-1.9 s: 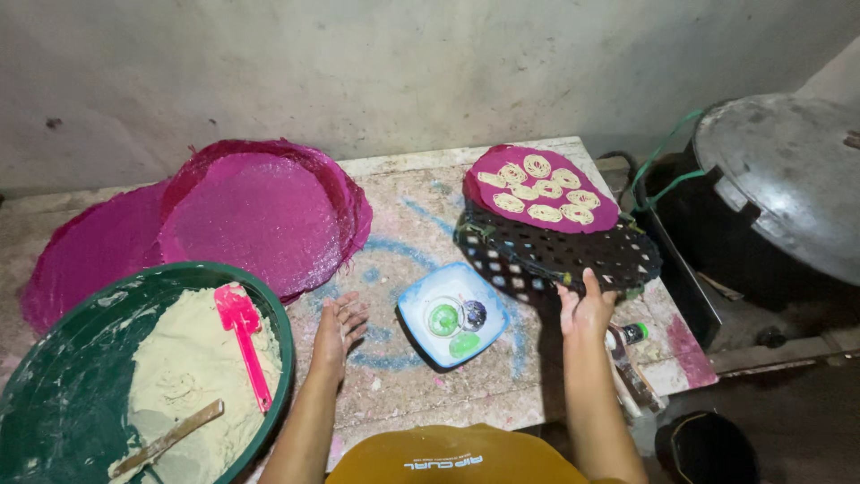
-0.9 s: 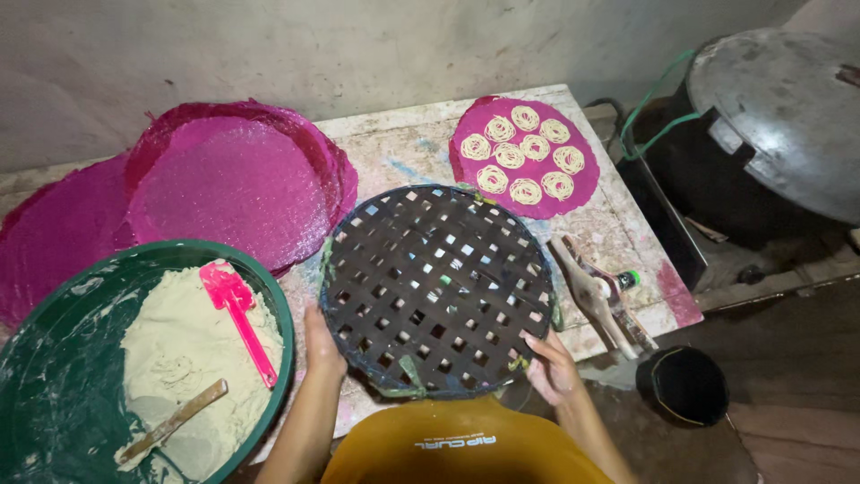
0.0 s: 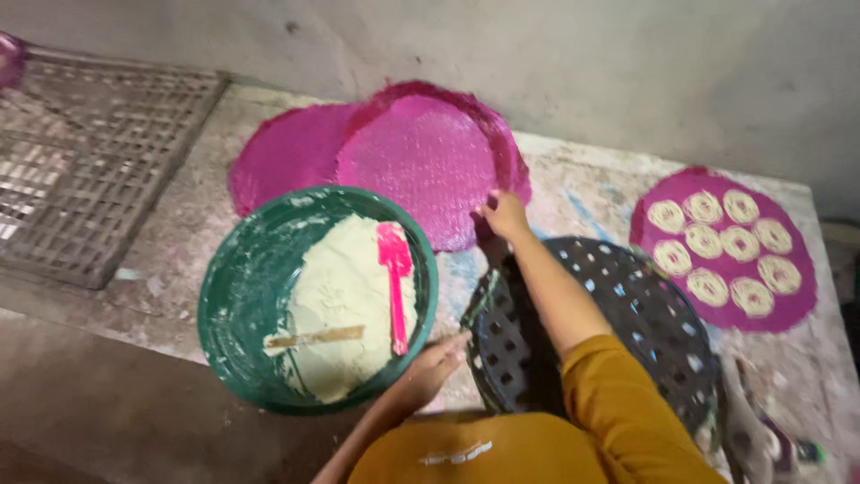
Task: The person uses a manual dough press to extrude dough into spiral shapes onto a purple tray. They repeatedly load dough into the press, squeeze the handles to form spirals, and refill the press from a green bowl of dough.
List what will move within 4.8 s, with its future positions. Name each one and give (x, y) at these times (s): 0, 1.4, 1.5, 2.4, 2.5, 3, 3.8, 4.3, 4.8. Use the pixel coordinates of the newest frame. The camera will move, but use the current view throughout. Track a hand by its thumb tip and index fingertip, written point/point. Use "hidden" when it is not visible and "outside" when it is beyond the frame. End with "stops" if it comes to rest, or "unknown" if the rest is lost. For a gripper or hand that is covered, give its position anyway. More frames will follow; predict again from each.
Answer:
purple mesh mat: (419, 169) (592, 351) stops
wooden hand dough press: (752, 433) (752, 433) (749, 434) (570, 355) (582, 348) (571, 358) (566, 343) (565, 332) (570, 319)
left hand: (461, 356)/(468, 337) (497, 355)/(473, 325) (501, 355)/(476, 322) (568, 410)/(575, 384) (570, 400)/(589, 365) (475, 276)/(494, 287) (469, 266)/(486, 286) (470, 256)/(490, 275) (510, 317)/(515, 311)
right hand: (468, 198)/(482, 180) (727, 463)/(812, 455) (731, 481)/(808, 475) (637, 420)/(619, 407) (650, 412)/(620, 427) (622, 371)/(624, 423) (603, 354)/(621, 395) (606, 348)/(617, 376) (609, 342)/(611, 367)

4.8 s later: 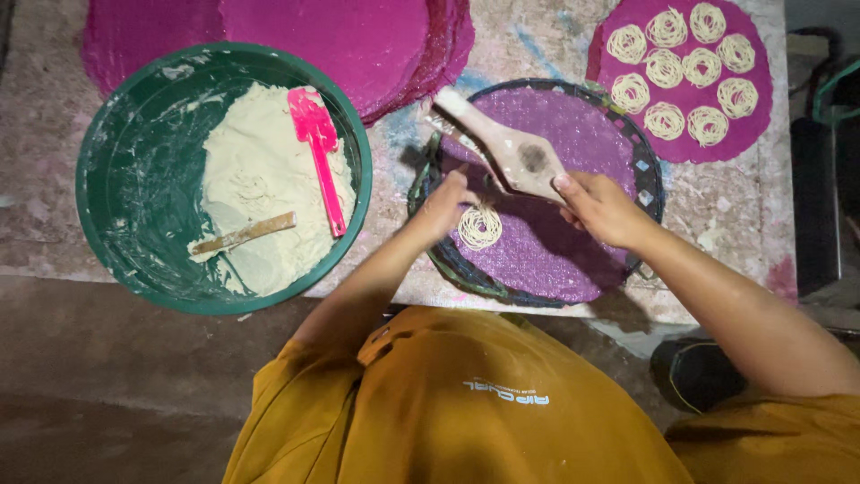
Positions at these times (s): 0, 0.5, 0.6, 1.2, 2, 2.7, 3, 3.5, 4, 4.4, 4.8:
wooden hand dough press: (517, 161) (505, 162) (502, 141) (487, 128) (503, 113) (588, 109) (612, 120) (613, 128) (410, 254) (342, 338) (308, 296)
left hand: (458, 176)/(464, 171) (423, 76)/(442, 83) (411, 69)/(429, 87) (412, 64)/(418, 86) (443, 103)/(465, 132) (447, 210)/(466, 192) (439, 204)/(449, 167) (443, 197)/(451, 164) (402, 274)/(407, 209) (313, 361)/(326, 292) (240, 323)/(240, 272)
right hand: (559, 179)/(562, 208) (556, 165)/(551, 211) (547, 146)/(550, 189) (527, 135)/(531, 153) (549, 128)/(557, 157) (626, 150)/(588, 169) (648, 168)/(601, 177) (647, 181)/(601, 190) (472, 268)/(459, 224) (386, 300)/(362, 272) (405, 247)/(400, 249)

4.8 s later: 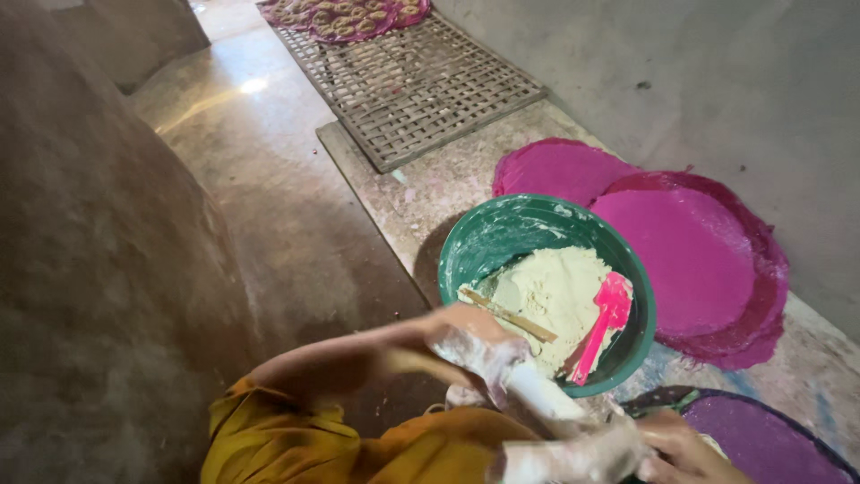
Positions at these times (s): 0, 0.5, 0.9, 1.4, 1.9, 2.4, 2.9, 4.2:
wooden hand dough press: (544, 417) (561, 342) (529, 318) (456, 268) (454, 276) (462, 271) (478, 258) (525, 303)
flat wooden dough stick: (509, 316) (503, 314) (499, 313) (493, 311) (516, 337) (543, 366) (580, 340) (547, 312)
left hand: (510, 389)/(532, 362) (533, 358)/(535, 366) (528, 354)/(543, 345) (471, 284)/(470, 271) (474, 293)/(471, 276) (480, 286)/(473, 267) (498, 267)/(486, 244) (529, 318)/(540, 292)
right hand: (647, 467)/(621, 458) (676, 333)/(662, 302) (634, 368)/(613, 341) (530, 336)/(537, 329) (539, 311)/(539, 312) (572, 387)/(534, 365) (629, 368)/(613, 346) (569, 345)/(562, 329)

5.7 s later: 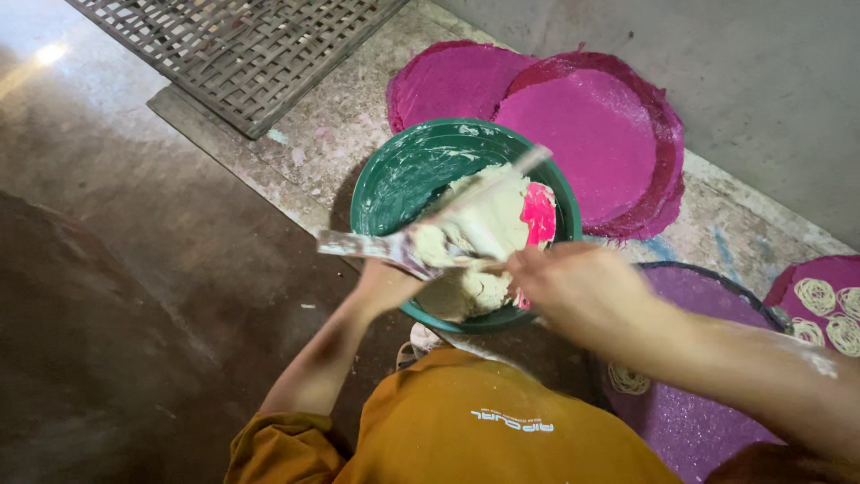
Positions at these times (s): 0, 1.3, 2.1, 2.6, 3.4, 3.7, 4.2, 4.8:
black woven round tray: (699, 376) (699, 376) (699, 376) (699, 376) (656, 375) (667, 375) (716, 384) (716, 384)
purple mesh mat: (701, 376) (701, 376) (701, 376) (701, 376) (653, 371) (665, 372) (741, 387) (741, 387)
wooden hand dough press: (433, 242) (403, 189) (612, 332) (691, 396) outside (825, 431) (728, 433) (692, 387)
flat wooden dough stick: (473, 262) (451, 241) (450, 272) stops
left hand: (443, 262)/(441, 224) (417, 203)/(382, 151) (580, 368)/(582, 326) (683, 430)/(688, 406) (576, 310)/(577, 294) (580, 360)/(577, 322) (666, 321)/(717, 309) (641, 278)/(656, 281)
right hand: (541, 302)/(511, 257) (487, 268)/(472, 240) (721, 342)/(740, 264) (717, 462)/(806, 392) outside/(799, 460) outside/(772, 447) outside/(693, 465) (739, 439)/(692, 473)

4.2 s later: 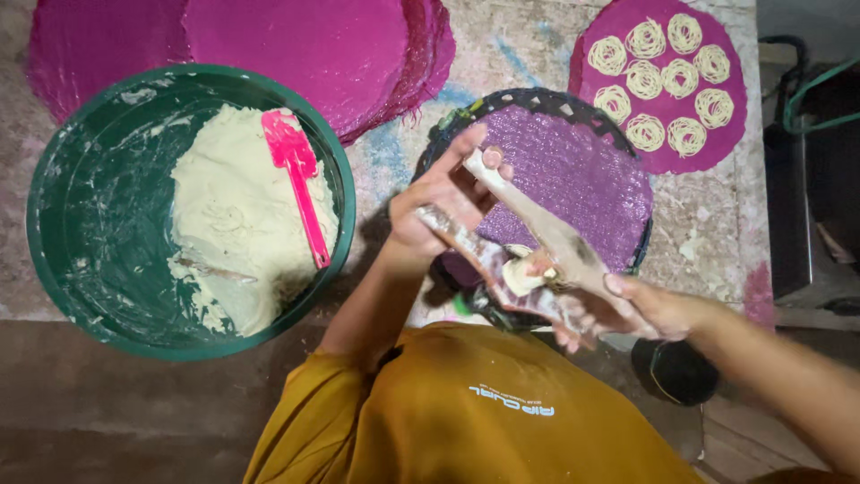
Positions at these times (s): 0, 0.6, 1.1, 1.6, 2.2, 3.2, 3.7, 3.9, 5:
wooden hand dough press: (540, 262) (514, 225) (514, 217) (514, 195) (528, 191) (489, 147) (511, 134) (512, 126) (553, 186)
left hand: (435, 193)/(474, 149) (416, 146)/(432, 141) (412, 137)/(428, 135) (452, 160)/(470, 181) (435, 161)/(450, 130) (386, 73)/(401, 77) (440, 90)/(462, 101) (452, 125)/(471, 131) (454, 109)/(477, 128)
right hand: (612, 276)/(543, 292) (569, 246)/(554, 291) (565, 238)/(564, 287) (564, 218)/(548, 239) (585, 210)/(554, 245) (537, 159)/(542, 205) (560, 144)/(556, 181) (559, 144)/(552, 175) (600, 198)/(601, 232)

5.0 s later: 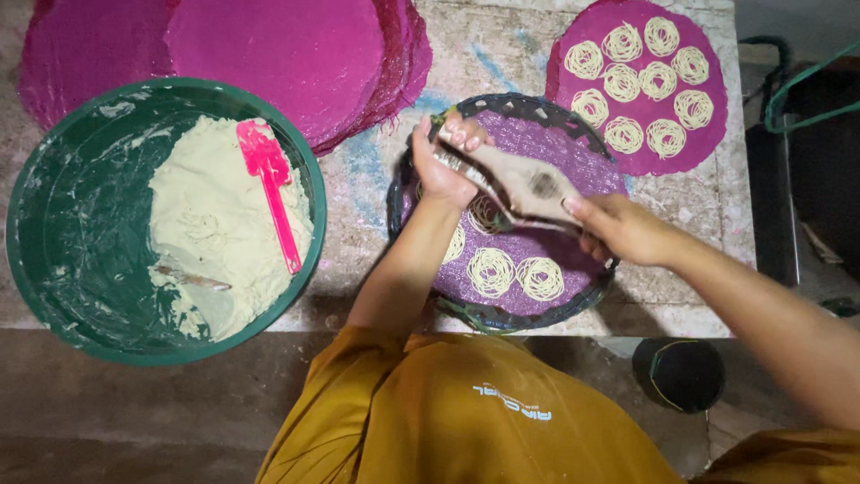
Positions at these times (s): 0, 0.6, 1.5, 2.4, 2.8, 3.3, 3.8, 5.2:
wooden hand dough press: (524, 188) (530, 164) (554, 216) (569, 203) (579, 185) (613, 158) (435, 362) (62, 286)
left hand: (424, 115)/(446, 133) (430, 85)/(459, 99) (461, 120)/(504, 130) (480, 113)/(496, 139) (503, 116)/(543, 139) (530, 199)/(523, 155) (460, 362)/(466, 329) (101, 281)/(68, 271)
right hand: (570, 199)/(576, 234) (577, 181)/(575, 203) (612, 225)/(592, 265) (611, 219)/(612, 256) (628, 205)/(627, 237) (647, 192)/(643, 219) (509, 373)/(524, 292) (223, 284)/(229, 265)

